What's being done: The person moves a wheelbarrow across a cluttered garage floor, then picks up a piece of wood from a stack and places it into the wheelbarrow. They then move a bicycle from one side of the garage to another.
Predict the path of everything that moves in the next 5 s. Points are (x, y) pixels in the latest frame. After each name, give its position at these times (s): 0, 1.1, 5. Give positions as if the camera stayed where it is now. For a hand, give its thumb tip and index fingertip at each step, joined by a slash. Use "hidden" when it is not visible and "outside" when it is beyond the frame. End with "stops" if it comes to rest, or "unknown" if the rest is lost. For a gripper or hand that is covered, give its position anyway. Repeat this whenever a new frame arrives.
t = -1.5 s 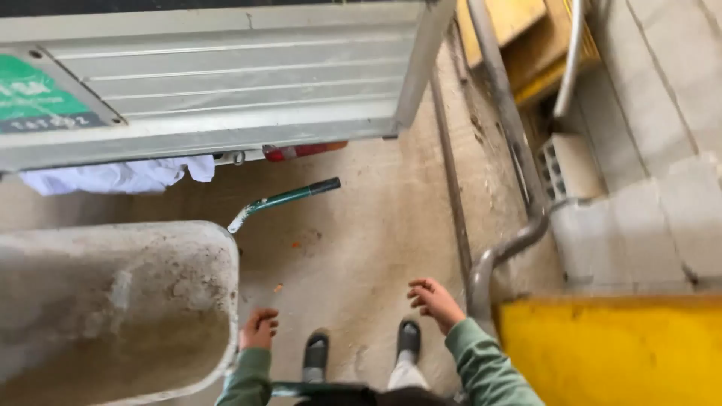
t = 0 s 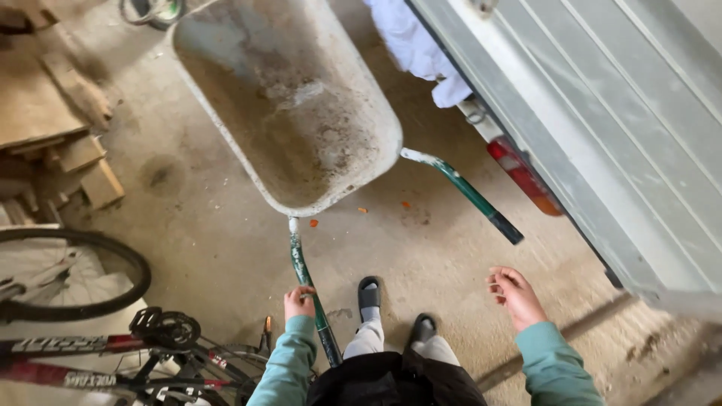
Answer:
wheelbarrow with green handles: (291, 107) (300, 111) outside
left hand: (305, 297)/(311, 291) (316, 347)/(305, 353) (182, 172)/(174, 177)
right hand: (498, 276)/(492, 272) (488, 242)/(491, 231) outside

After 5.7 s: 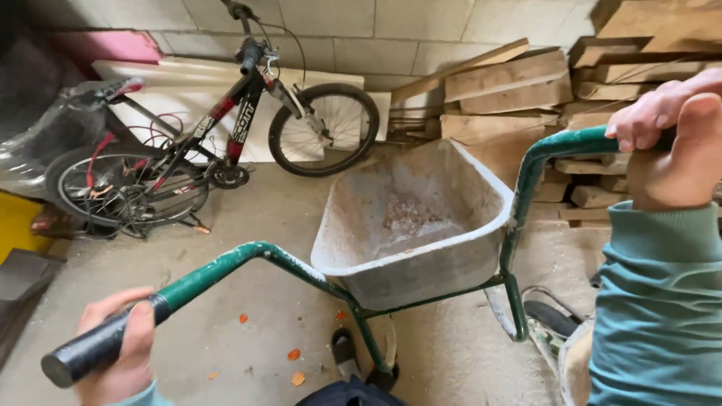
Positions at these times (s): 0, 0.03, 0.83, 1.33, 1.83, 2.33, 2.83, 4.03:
wheelbarrow with green handles: (412, 226) (410, 222) (438, 175) (438, 192) (412, 206) (438, 105) (456, 83) (412, 156)
left hand: (150, 303)/(149, 294) (154, 296)/(153, 286) (162, 346)/(167, 359) outside (141, 397)/outside (185, 96)/(179, 114) outside (318, 217)/(300, 219)
right hand: (705, 97)/(669, 117) (698, 94)/(664, 115) (587, 147)/(567, 142) (595, 162)/(576, 163) (592, 165)/(582, 195) (586, 71)/(588, 94) (633, 25)/(621, 48) (545, 147)/(525, 164)

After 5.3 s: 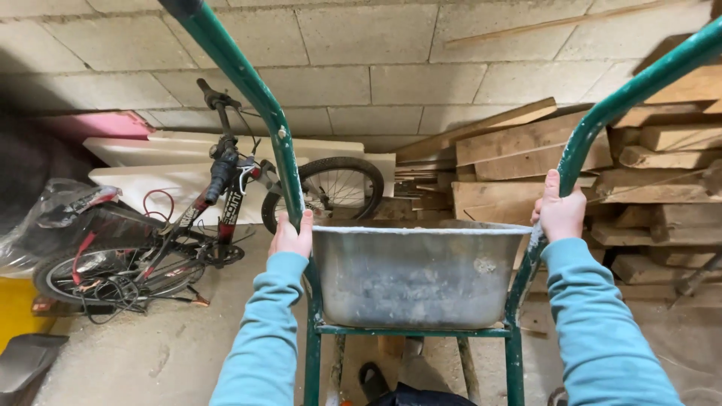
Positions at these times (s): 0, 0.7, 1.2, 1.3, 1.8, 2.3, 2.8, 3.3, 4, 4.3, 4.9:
wheelbarrow with green handles: (415, 274) (428, 228) (425, 224) (423, 223) (423, 229) (419, 219) (398, 202) (396, 201) (374, 193) stops
left hand: (309, 209)/(289, 215) (333, 152)/(314, 170) (338, 251)/(344, 264) (343, 247)/(348, 269) (338, 249)/(344, 271) (333, 234)/(336, 259) (308, 231)/(307, 239) (307, 233)/(302, 232) (357, 288)/(366, 284) (391, 327)/(396, 327) (444, 394)/(444, 394)
right hand: (551, 171)/(544, 191) (542, 113)/(538, 120) (517, 218)/(517, 234) (514, 219)/(514, 234) (514, 230)/(516, 248) (506, 223)/(509, 235) (475, 203)/(484, 212) (473, 202)/(484, 209) (568, 360)/(561, 361) outside outside

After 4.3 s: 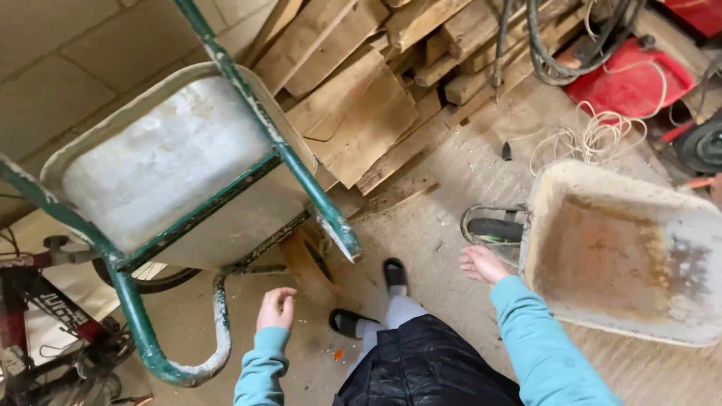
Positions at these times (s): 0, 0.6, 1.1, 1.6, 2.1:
left hand: (288, 298)/(294, 293) (376, 305)/(377, 304) (396, 257)/(396, 257) (380, 220)/(383, 221) (377, 209)/(383, 209)
right hand: (466, 248)/(462, 251) (511, 234)/(501, 238) (531, 214)/(523, 218) (505, 187)/(498, 190) (468, 202)/(463, 197)

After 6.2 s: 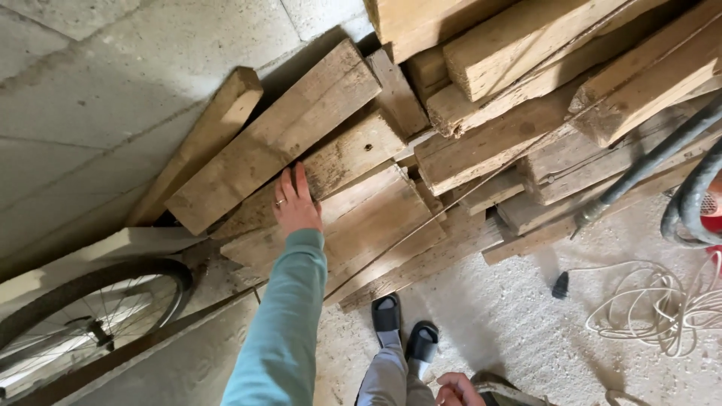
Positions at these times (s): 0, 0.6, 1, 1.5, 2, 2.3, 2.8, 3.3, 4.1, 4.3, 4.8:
thin rusty metal wire: (468, 194) (458, 195) (476, 155) (463, 98) (431, 80) (459, 111) (459, 153) (446, 145) (441, 102) (456, 109) (434, 125)
left hand: (318, 204)/(298, 165) (340, 286)/(345, 301) (367, 239)/(363, 254) (419, 122)/(408, 125) (423, 85)/(425, 89) (441, 126)/(438, 111) (442, 175)/(435, 154) (386, 194)/(388, 186) (414, 119)/(424, 111) (437, 125)/(446, 105) (410, 224)/(423, 191)

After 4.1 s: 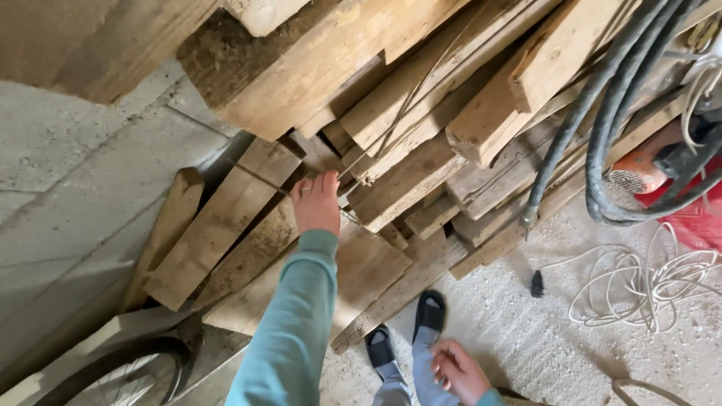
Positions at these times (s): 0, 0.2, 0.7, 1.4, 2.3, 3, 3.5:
thin rusty metal wire: (355, 164) (362, 170) (348, 185) (348, 185) hidden hidden hidden
left hand: (330, 185)/(335, 178) (340, 190)/(341, 176) (341, 272)/(340, 245) (380, 384)/(398, 377) outside unknown
right hand: (440, 355)/(433, 354) (444, 341)/(434, 339) (449, 356)/(440, 350) outside outside outside outside

